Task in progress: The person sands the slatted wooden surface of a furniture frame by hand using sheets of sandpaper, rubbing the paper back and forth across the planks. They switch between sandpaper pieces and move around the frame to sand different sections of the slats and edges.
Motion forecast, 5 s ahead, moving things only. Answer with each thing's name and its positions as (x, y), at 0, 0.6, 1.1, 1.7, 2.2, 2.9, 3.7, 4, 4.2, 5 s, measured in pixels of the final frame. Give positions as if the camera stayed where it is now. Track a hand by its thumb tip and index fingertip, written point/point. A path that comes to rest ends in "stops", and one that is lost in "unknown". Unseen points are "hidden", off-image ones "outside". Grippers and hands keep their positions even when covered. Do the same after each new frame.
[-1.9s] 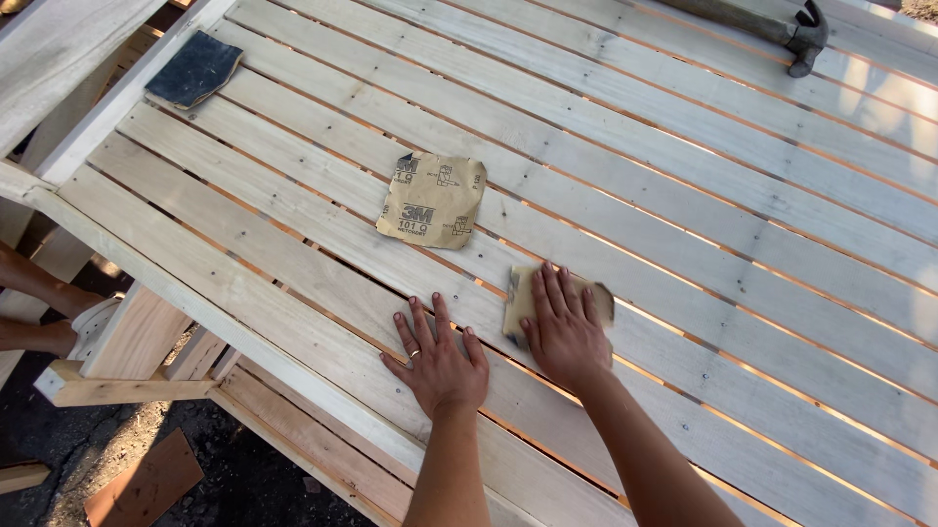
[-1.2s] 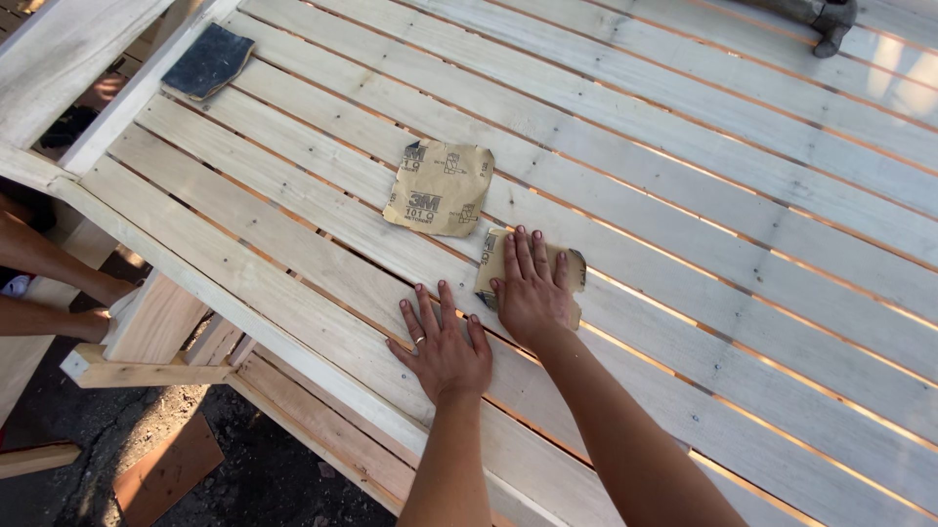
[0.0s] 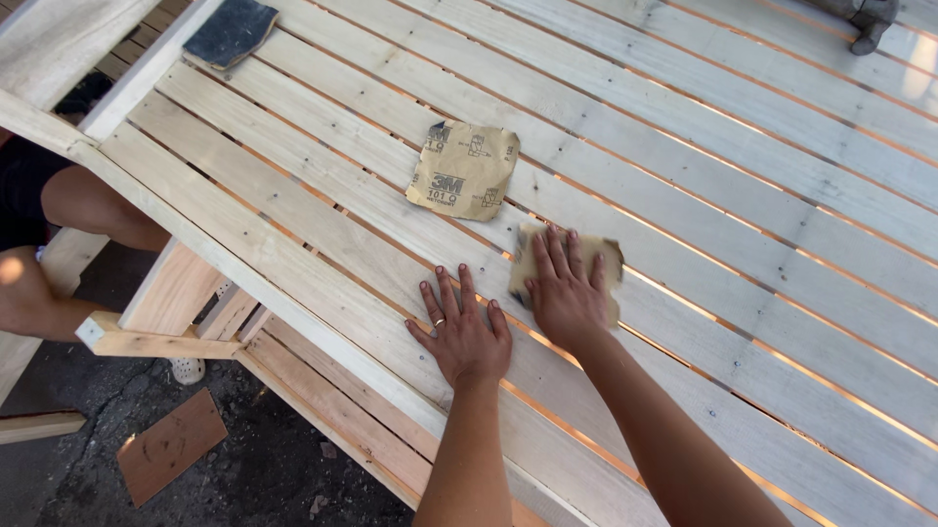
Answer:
small torn tan sandpaper sheet: (567, 272) (551, 297) (529, 277) (537, 275) (556, 258) (580, 294) (604, 331) (558, 251) (604, 325) (580, 275)
right hand: (529, 279)/(540, 235) (515, 308)/(520, 262) (494, 288)/(498, 245) (504, 287)/(508, 243) (519, 261)/(531, 220) (544, 304)/(553, 258) (567, 341)/(570, 293) (526, 264)/(526, 220) (569, 337)/(570, 289) (547, 286)/(546, 242)

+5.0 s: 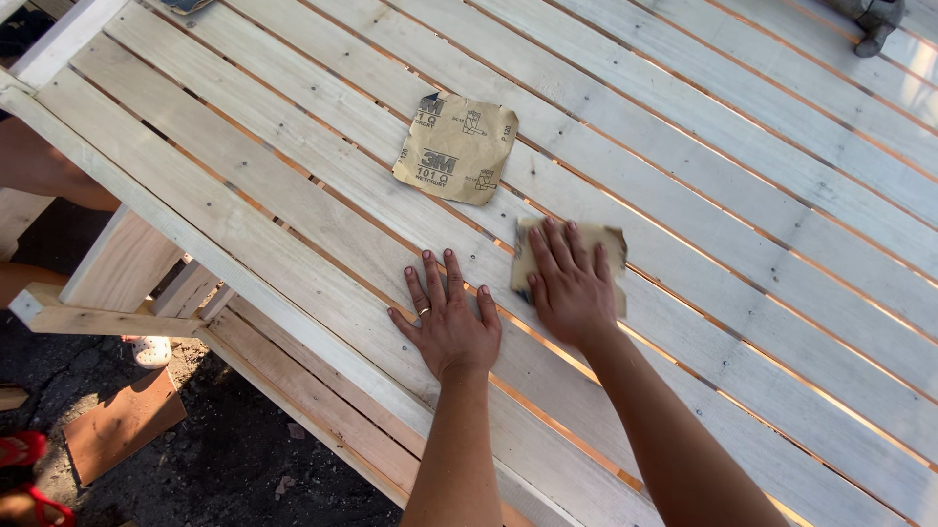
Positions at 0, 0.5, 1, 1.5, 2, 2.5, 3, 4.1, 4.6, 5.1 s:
small torn tan sandpaper sheet: (569, 265) (654, 317) (669, 309) (586, 252) (534, 243) (544, 276) (530, 256) (439, 295) (389, 238) (316, 164)
left hand: (481, 290)/(447, 252) (482, 291)/(448, 252) (476, 291)/(442, 253) (471, 292)/(437, 253) (457, 290)/(439, 251) (461, 287)/(440, 246) (467, 274)/(443, 231) (364, 293)/(359, 259) (303, 201)/(282, 171) (283, 196)/(269, 167)
right hand: (534, 275)/(535, 228) (615, 323)/(621, 277) (628, 309)/(640, 263) (550, 260)/(557, 216) (502, 253)/(505, 209) (504, 287)/(504, 237) (487, 258)/(489, 206) (392, 300)/(394, 249) (351, 255)/(344, 210) (275, 181)/(261, 139)

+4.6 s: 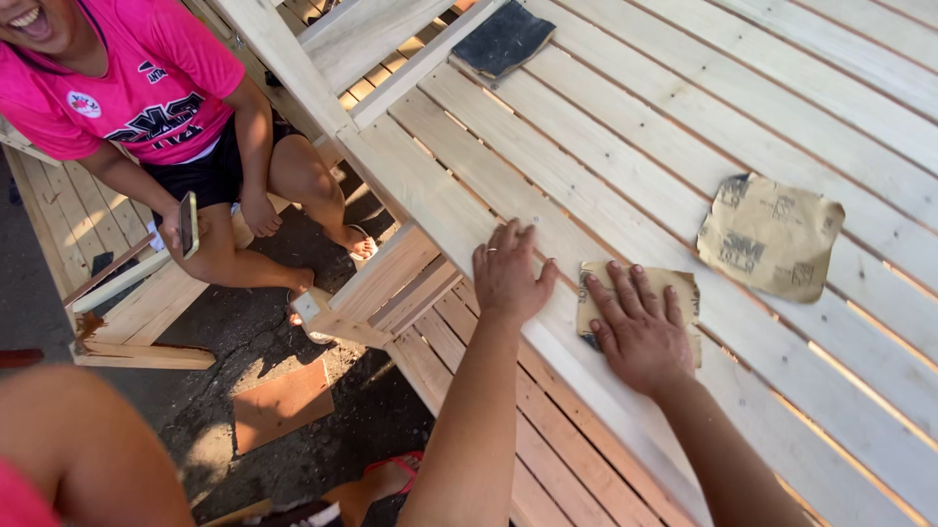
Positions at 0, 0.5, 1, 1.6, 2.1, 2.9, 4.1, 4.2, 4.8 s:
small torn tan sandpaper sheet: (639, 312) (571, 221) (588, 258) (502, 181) (476, 173) (494, 201) (441, 152) (468, 184) (434, 146)
left hand: (555, 259)/(535, 226) (530, 249)/(516, 219) (521, 242)/(523, 225) (408, 177)/(344, 158) (404, 180)/(356, 161) (381, 182)/(371, 193) (383, 175)/(387, 188) (385, 176)/(389, 189) (384, 182)/(392, 197)
right hand: (592, 321)/(590, 274) (529, 236)/(522, 194) (550, 276)/(543, 235) (473, 196)/(468, 158) (450, 192)/(442, 152) (466, 224)/(458, 184) (412, 175)/(408, 136) (442, 212)/(435, 173) (403, 168)/(403, 129)

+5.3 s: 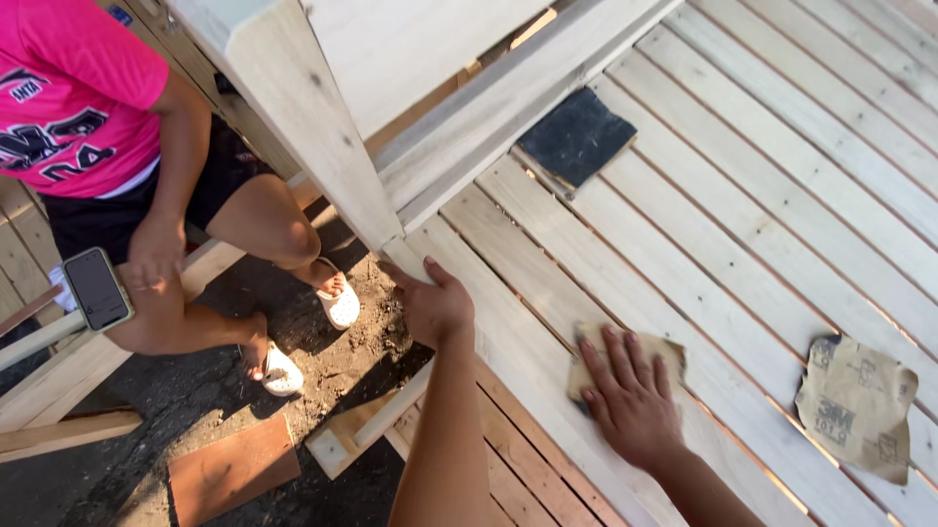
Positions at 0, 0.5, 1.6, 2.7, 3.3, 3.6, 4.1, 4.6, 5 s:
small torn tan sandpaper sheet: (627, 372) (546, 281) (673, 411) (655, 299) (694, 259) stops
folded black sandpaper: (576, 139) (576, 139) (576, 139) (576, 139) (561, 162) (600, 247) (603, 245) (609, 263) (573, 246)
left hand: (428, 258)/(376, 263) (423, 259)/(380, 261) (506, 260)/(474, 223) (497, 274)/(466, 235) (498, 274)/(465, 236) (500, 273)/(466, 234) (529, 265)/(468, 233) (531, 270)/(468, 235) (521, 267)/(469, 235)
right hand: (584, 385)/(583, 334) (508, 296)/(503, 251) (627, 411)/(632, 364) (647, 257)/(655, 252) (582, 178)/(580, 186) (630, 250)/(622, 267) (603, 247)/(629, 219) (568, 304)/(584, 289) (569, 282)/(575, 281)

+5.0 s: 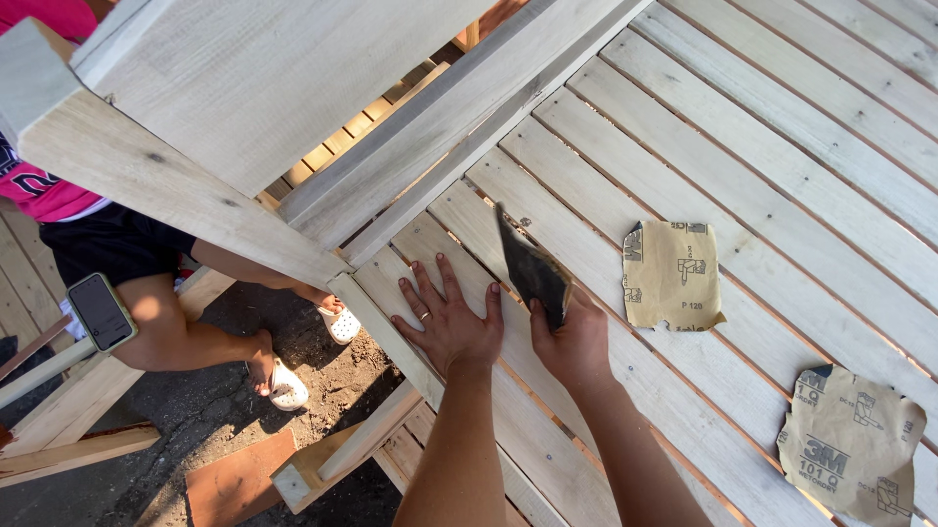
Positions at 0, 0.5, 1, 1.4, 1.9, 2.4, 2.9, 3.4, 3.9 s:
folded black sandpaper: (535, 268) (514, 257) (463, 296) (506, 277) (544, 243) (492, 255) (493, 260) (493, 258) (488, 255)
right hand: (538, 304)/(544, 302) (528, 304)/(527, 265) (502, 330)/(492, 286) (509, 316)/(519, 277) (549, 290)/(554, 306) (521, 297)/(531, 306) (499, 299)/(526, 295) (512, 287)/(531, 288) (512, 293)/(527, 293)

